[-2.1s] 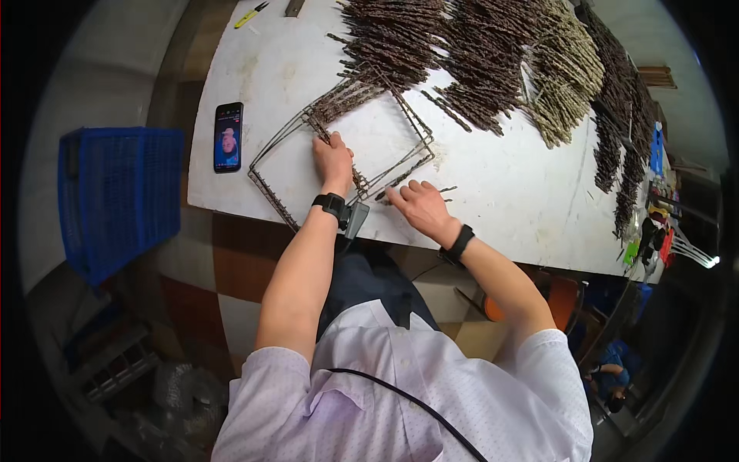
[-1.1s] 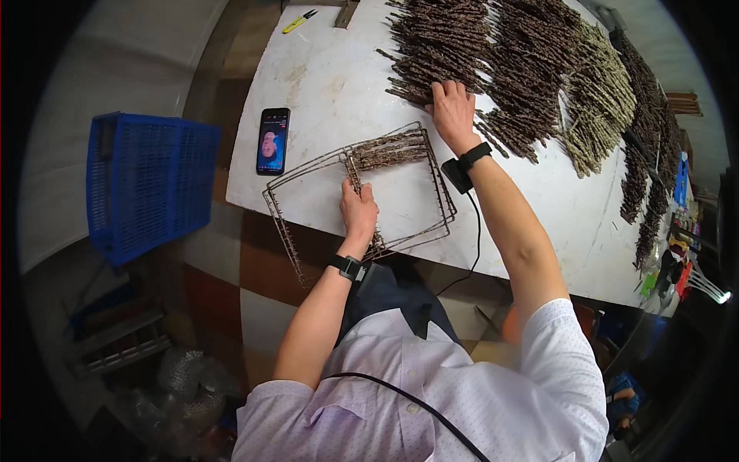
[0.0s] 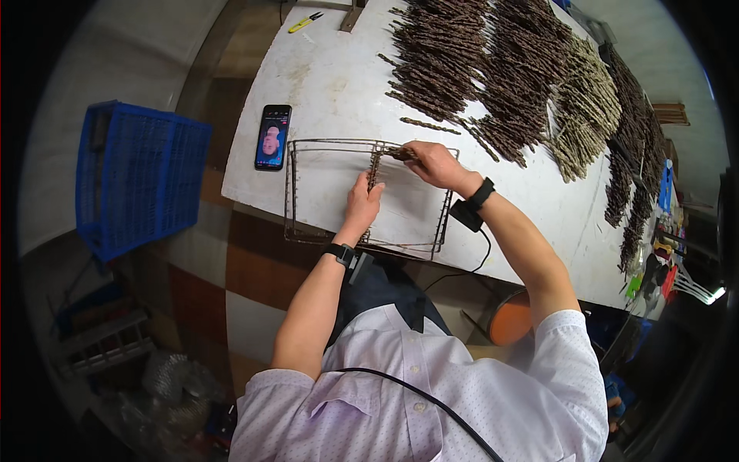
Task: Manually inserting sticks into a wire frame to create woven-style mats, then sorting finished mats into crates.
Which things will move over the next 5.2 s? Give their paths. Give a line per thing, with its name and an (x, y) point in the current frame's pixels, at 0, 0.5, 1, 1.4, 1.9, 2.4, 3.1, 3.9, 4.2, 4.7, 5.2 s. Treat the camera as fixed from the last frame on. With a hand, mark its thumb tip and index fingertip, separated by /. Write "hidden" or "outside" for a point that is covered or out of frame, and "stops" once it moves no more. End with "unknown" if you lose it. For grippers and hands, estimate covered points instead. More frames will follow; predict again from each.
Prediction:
bare rectangular wire frame: (369, 196) (365, 198) (365, 212) (374, 209) (395, 201) (400, 196) (383, 160) (546, 300) (543, 353) (521, 394) (534, 377)
bunch of brown sticks: (413, 155) (426, 147) (443, 90) hidden hidden hidden hidden hidden hidden hidden hidden
few brown sticks: hidden (388, 143) (403, 155) (434, 161) (479, 184) (485, 172) (467, 95) hidden hidden hidden hidden
left hand: (379, 184)/(372, 174) (372, 183)/(370, 181) (378, 193)/(373, 189) (395, 194)/(390, 192) (433, 212)/(425, 199) (443, 205)/(434, 187) (416, 136)/(412, 135) (572, 340)/(588, 325) (558, 395)/(574, 385) (539, 417)/(544, 410) (549, 398)/(549, 394)
right hand: (407, 162)/(403, 151) (415, 145)/(416, 141) (424, 93)/(431, 74) (428, 173)/(432, 168) (476, 192)/(476, 188) (475, 171)/(484, 169) (452, 116)/(460, 100) (551, 380)/(548, 373) (530, 420)/(531, 415) (517, 445)/(517, 442) (513, 442)/(512, 440)

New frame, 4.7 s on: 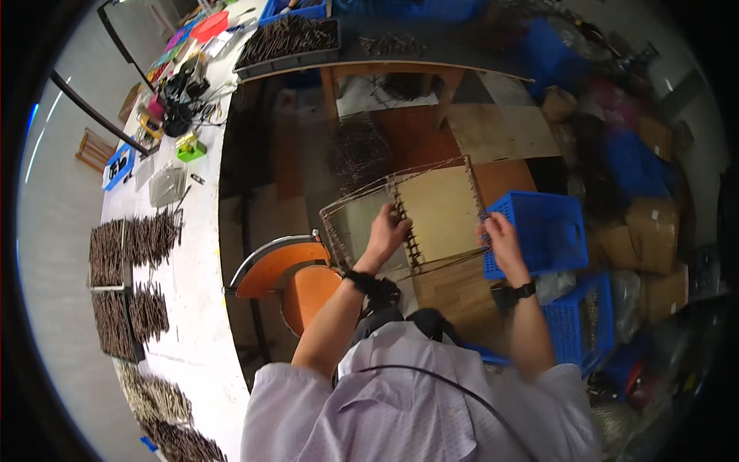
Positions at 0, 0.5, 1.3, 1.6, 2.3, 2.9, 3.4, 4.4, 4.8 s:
bare rectangular wire frame: (403, 222) (392, 157) (370, 128) stops
wire frame mat with woven sticks: hidden (486, 34) (486, 34) (486, 34) (484, 33) (476, 22) (477, 19) (477, 51) (497, 69)
left hand: (406, 222)/(395, 208) (395, 146)/(389, 147) (365, 146)/(361, 151) (388, 115)/(387, 118) (477, 42)/(461, 37) (466, 39)/(457, 45) (466, 31)/(459, 35) (465, 49)/(458, 49) (487, 58)/(479, 57)
right hand: (487, 221)/(481, 219) (500, 156)/(497, 158) (493, 105)/(495, 106) (508, 93)/(510, 95) (496, 47)/(497, 51) (483, 24)/(487, 26) (487, 24)/(488, 26) (496, 57)/(494, 64) (518, 74)/(523, 81)

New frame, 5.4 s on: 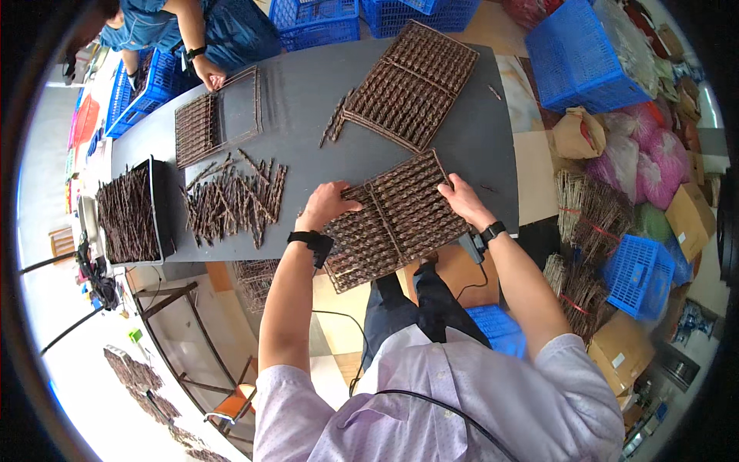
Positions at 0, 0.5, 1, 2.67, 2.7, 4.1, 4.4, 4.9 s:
wire frame mat with woven sticks: (389, 223) (366, 222) (303, 225) (303, 215) (304, 214) (293, 219) (293, 220) (288, 213)
left hand: (357, 206)/(347, 183) (365, 222)/(348, 198) (310, 227)/(286, 220) (310, 207)/(286, 194) (311, 207)/(288, 193) (304, 207)/(277, 197) (278, 226)/(253, 242) (263, 229)/(263, 230)
right hand: (440, 184)/(451, 174) (434, 192)/(447, 181) (345, 159)/(354, 150) (367, 158)/(381, 149) (367, 158)/(382, 149) (362, 216)/(325, 174) (361, 217)/(325, 175) (357, 211)/(325, 178)

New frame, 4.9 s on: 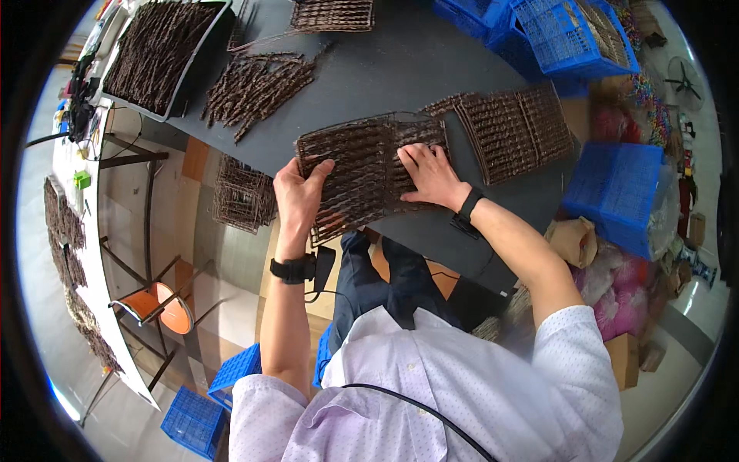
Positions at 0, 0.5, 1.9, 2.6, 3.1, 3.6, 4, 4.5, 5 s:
bunch of brown sticks: (420, 150) (406, 147) (417, 86) (295, 104) stops
single twisted brown stick: hidden hidden (371, 93) (393, 92) (409, 84) hidden hidden hidden hidden
thick bunch of brown sticks: hidden hidden (414, 170) (414, 170) (414, 170) (413, 161) (415, 151) stops
left hand: (328, 161)/(322, 160) (304, 162)/(290, 161) (363, 168)/(357, 145) stops
right hand: (407, 197)/(403, 149) (410, 193)/(401, 156) (401, 100)/(406, 80) (407, 89)/(410, 85) (409, 94)/(408, 88) (407, 176)/(402, 124) (413, 186)/(383, 139) (409, 156)/(403, 146) (404, 148)/(397, 142)

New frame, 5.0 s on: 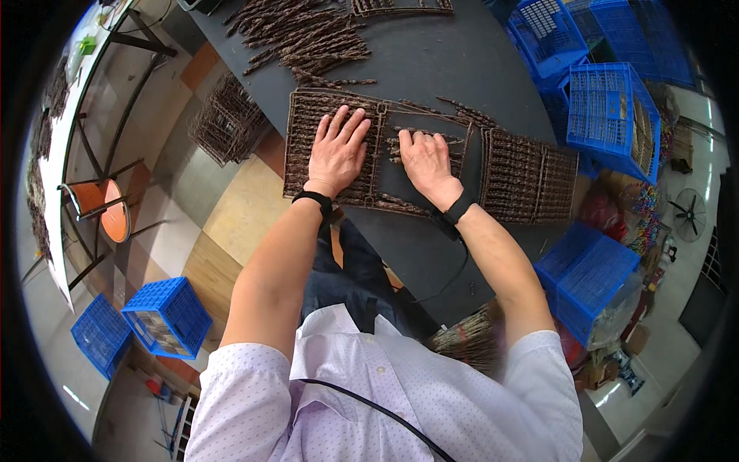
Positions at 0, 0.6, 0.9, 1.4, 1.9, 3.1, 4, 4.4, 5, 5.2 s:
thick bunch of brown sticks: (424, 148) (473, 105) (313, 42) (330, 51) stops
few twisted brown sticks: hidden (410, 128) (413, 125) (418, 119) (513, 139) hidden hidden hidden hidden hidden
small bunch of brown sticks: (404, 204) (404, 204) (404, 204) (404, 204) (404, 204) (409, 199) (414, 187) (413, 191) (442, 121) (387, 65)
right hand: (415, 146)/(411, 137) (464, 90)/(471, 76) (317, 48)/(294, 30) (404, 133)/(406, 124) (536, 132)/(528, 133) (400, 213)/(407, 199) (406, 202)/(415, 197) (406, 198)/(408, 191) (431, 131)/(432, 126) (382, 72)/(385, 58)

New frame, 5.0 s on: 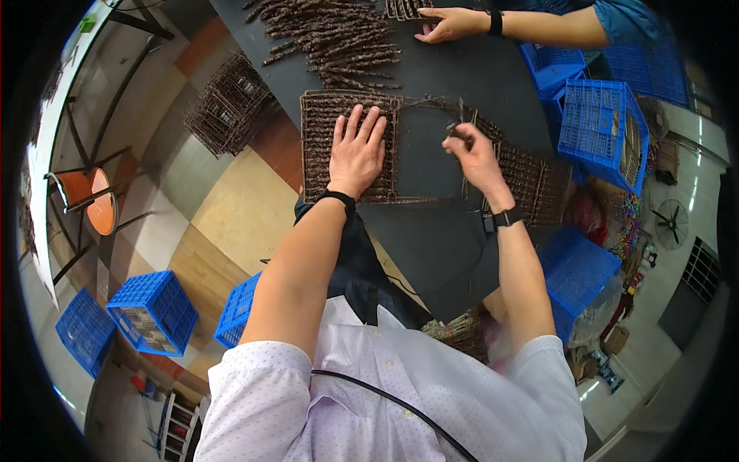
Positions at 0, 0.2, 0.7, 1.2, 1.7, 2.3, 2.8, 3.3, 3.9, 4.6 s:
wire frame mat with woven sticks: (395, 150) (397, 149) (396, 152) (396, 181) (382, 203) (369, 206) (368, 206) (390, 138) (398, 162) (363, 166)
small bunch of brown sticks: (457, 132) (416, 75) (360, 69) hidden hidden hidden hidden hidden hidden hidden
left hand: (381, 142)/(383, 119) (381, 143)/(384, 119) (382, 146)/(385, 123) (381, 175)/(384, 149) (370, 195)/(381, 167) (297, 191)/(271, 196) (302, 201)/(284, 192) (399, 61)/(405, 43) (417, 147)/(418, 119) (400, 184)/(390, 141)
right hand: (447, 141)/(447, 136) (410, 81)/(415, 68) (402, 89)/(405, 72) (442, 149)/(444, 140) (437, 179)/(437, 178) (437, 186)/(438, 183) (440, 186)/(440, 184) (401, 203)/(403, 200) (432, 192)/(433, 197) (444, 160)/(437, 172)

